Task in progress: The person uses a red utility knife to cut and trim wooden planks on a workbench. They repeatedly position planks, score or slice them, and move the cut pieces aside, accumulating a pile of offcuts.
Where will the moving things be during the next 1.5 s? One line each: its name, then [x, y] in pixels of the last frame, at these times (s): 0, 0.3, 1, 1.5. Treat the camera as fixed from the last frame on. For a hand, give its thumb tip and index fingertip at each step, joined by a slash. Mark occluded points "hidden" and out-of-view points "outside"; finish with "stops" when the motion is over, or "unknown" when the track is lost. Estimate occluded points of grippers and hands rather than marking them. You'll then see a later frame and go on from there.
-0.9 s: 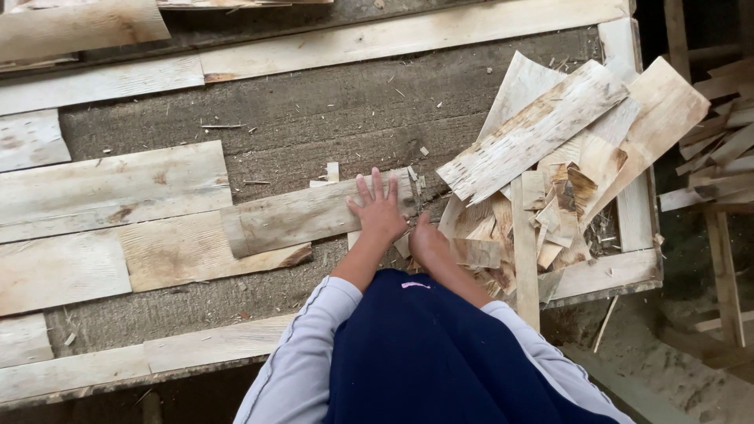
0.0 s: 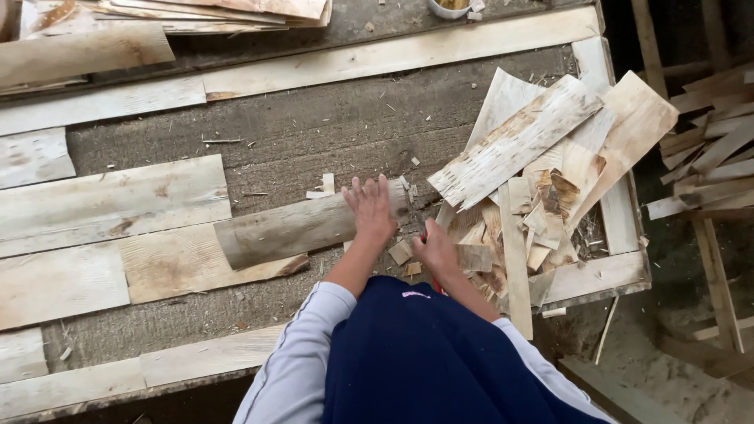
grey-brown wood veneer plank: [312, 225] [309, 230] [353, 175] [337, 188]
red utility knife: [429, 257] [420, 234] [456, 250] [450, 268]
left hand: [391, 222]/[381, 178] [393, 221]/[389, 193] [397, 227]/[396, 221] [360, 241]/[358, 218]
right hand: [413, 239]/[422, 237] [402, 212]/[410, 207] [452, 220]/[459, 218] [441, 246]/[447, 241]

